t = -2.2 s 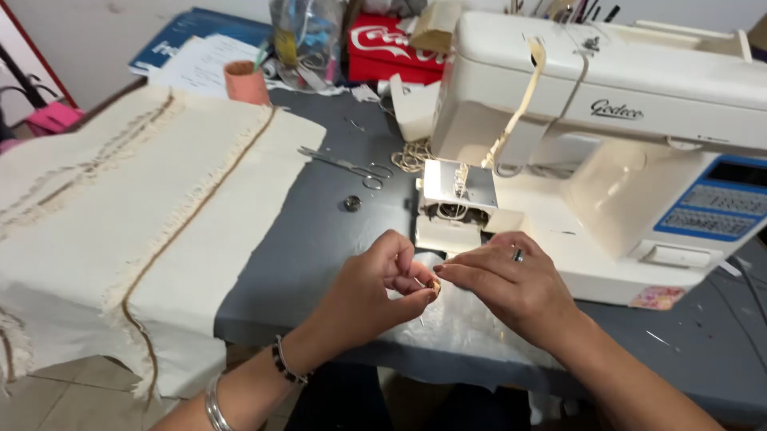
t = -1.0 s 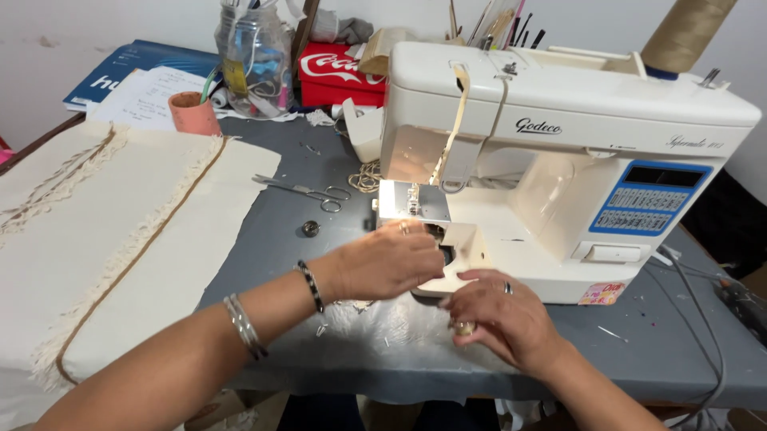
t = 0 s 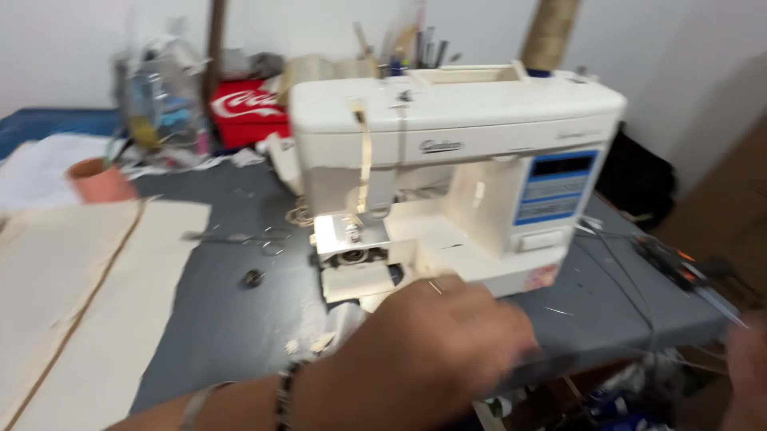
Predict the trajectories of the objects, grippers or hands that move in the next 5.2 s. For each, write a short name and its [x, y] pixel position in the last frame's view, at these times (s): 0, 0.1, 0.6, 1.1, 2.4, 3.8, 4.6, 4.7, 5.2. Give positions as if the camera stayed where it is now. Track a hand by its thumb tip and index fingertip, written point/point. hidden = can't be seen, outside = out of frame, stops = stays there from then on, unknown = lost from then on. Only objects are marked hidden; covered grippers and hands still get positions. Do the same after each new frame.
small metal bobbin: hidden hidden [604, 67] [588, 74] [583, 79] [584, 80] [583, 80] [582, 80] [591, 44]
strand of beige thread: hidden hidden hidden [460, 108] [467, 136] [448, 128] [434, 124] [431, 122] [439, 114]
left hand: [522, 344]/[500, 360] [499, 278]/[509, 267] [452, 118]/[452, 123] [431, 109]/[429, 124] [424, 140]/[430, 155] [394, 134]/[393, 172] [376, 118]/[381, 132] [374, 115]/[379, 137] [381, 119]/[386, 136]
right hand: outside outside [610, 71]/[608, 57] [590, 57]/[573, 74] [596, 72]/[589, 72] [620, 59]/[593, 73] [605, 54]/[581, 76] [592, 59]/[575, 76] [597, 51]/[595, 37]

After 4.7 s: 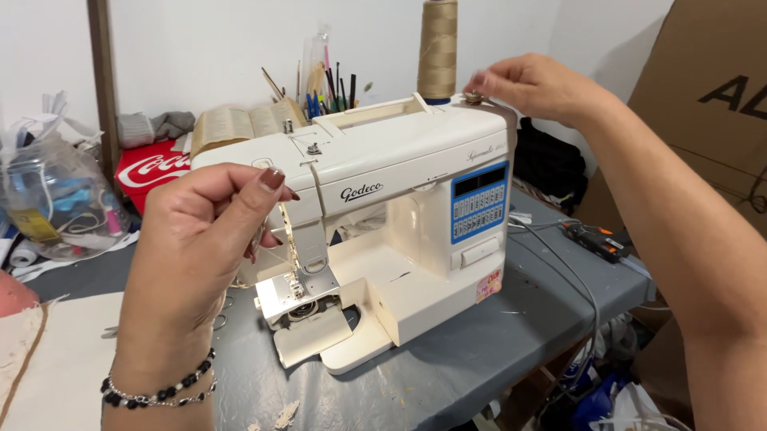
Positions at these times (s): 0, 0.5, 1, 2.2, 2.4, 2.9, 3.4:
small metal bobbin: [473, 97] [473, 65] [477, 90] [474, 101] stops
strand of beige thread: [342, 163] [348, 153] [342, 165] [479, 143] [462, 142] [424, 136] [435, 137]
left hand: [273, 175]/[285, 193] [282, 176]/[293, 190] [276, 176]/[286, 193] [463, 168]/[482, 169] [455, 174]/[467, 187] [411, 188]/[415, 175] [429, 198]/[428, 184]
right hand: [476, 79]/[467, 93] [479, 70]/[474, 58] [485, 84]/[469, 84] [491, 74]/[471, 70] [494, 59]/[475, 73] [489, 71]/[478, 77] [489, 79]/[464, 76]

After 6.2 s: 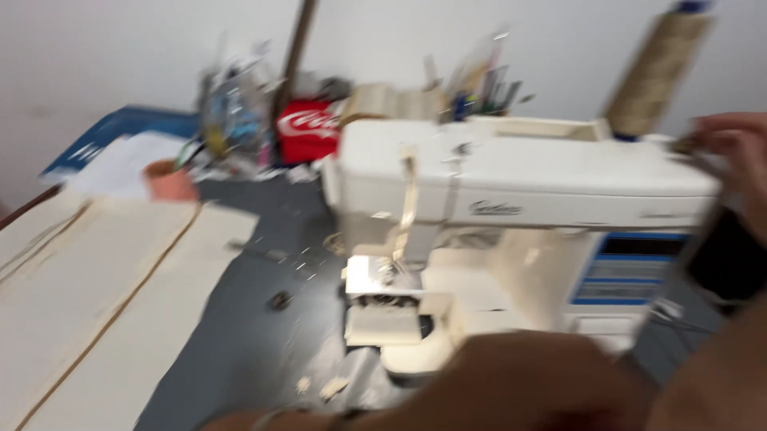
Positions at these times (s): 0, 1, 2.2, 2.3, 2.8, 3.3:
strand of beige thread: hidden [614, 185] [575, 181] [574, 181] [575, 177] [585, 179]
left hand: outside/[626, 427] [520, 361]/[468, 309] [490, 283]/[460, 247] [487, 283]/[460, 242] [496, 290]/[455, 254] [512, 311]/[482, 267]
right hand: [738, 133]/[706, 126] [726, 123]/[696, 112] [676, 144]/[660, 209] [679, 155]/[647, 168] [738, 118]/[681, 131] [736, 115]/[683, 134]

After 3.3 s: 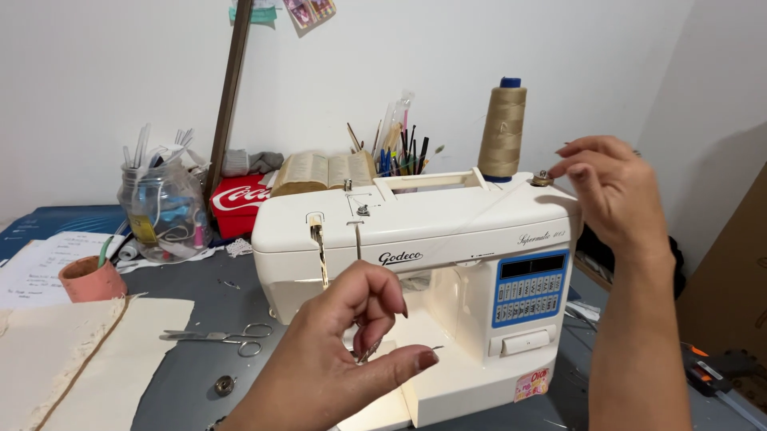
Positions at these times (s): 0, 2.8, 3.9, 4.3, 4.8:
strand of beige thread: [467, 227] [456, 243] [434, 250] [437, 253] [451, 248]
left hand: [430, 356]/[399, 319] [437, 379]/[412, 333] [429, 364]/[407, 321] [427, 371]/[401, 334] [444, 390]/[419, 341]
right hand: [576, 158]/[551, 174] [603, 152]/[551, 163] [590, 165]/[569, 174] [587, 177]/[553, 176] [591, 173]/[554, 176]

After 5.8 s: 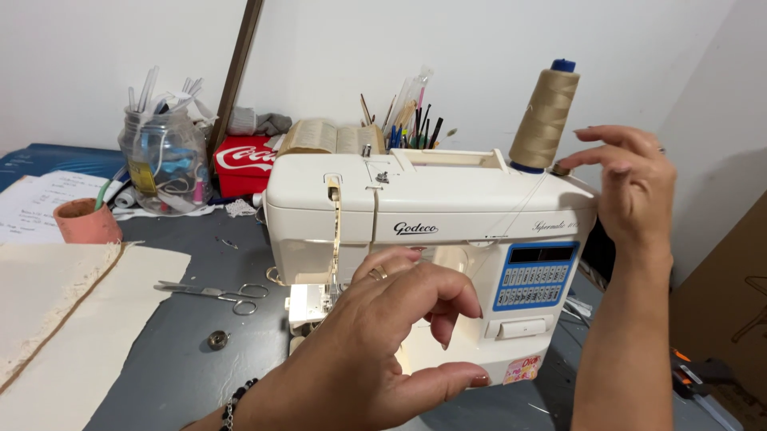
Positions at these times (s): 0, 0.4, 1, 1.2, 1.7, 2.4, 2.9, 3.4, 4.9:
strand of beige thread: [515, 219] [522, 213] [578, 217] [552, 218] [553, 225] [567, 223] [561, 221] [547, 222] [594, 220]
left hand: [484, 381]/[469, 318] [487, 387]/[477, 311] [557, 380]/[539, 314] [532, 378]/[522, 317] [520, 374]/[521, 318] [512, 362]/[544, 286] [538, 360]/[562, 277] [527, 347]/[544, 286] [582, 331]/[591, 276]
right hand: [620, 162]/[567, 162] [618, 157]/[565, 161] [602, 153]/[563, 159] [615, 157]/[571, 165] [604, 152]/[570, 165] [611, 164]/[570, 169] [615, 169]/[570, 169] [615, 167]/[566, 168] [606, 164]/[558, 163]

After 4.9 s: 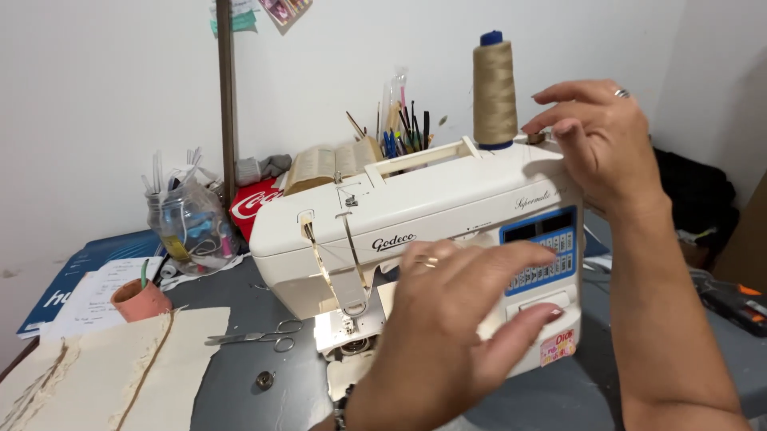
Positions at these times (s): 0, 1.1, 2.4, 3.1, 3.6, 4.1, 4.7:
strand of beige thread: [539, 198] [519, 197] [515, 193] [515, 194] [518, 201] [524, 201] [520, 194]
left hand: [556, 314]/[549, 256] [530, 307]/[527, 258] [531, 307]/[524, 239] [526, 309]/[516, 241] [529, 308]/[521, 261] [534, 312]/[526, 257] [531, 307]/[522, 244]
right hand: [563, 126]/[529, 133] [571, 120]/[548, 129] [581, 129]/[548, 133] [571, 130]/[553, 136] [580, 118]/[553, 134] [568, 125]/[545, 128] [577, 122]/[552, 132]

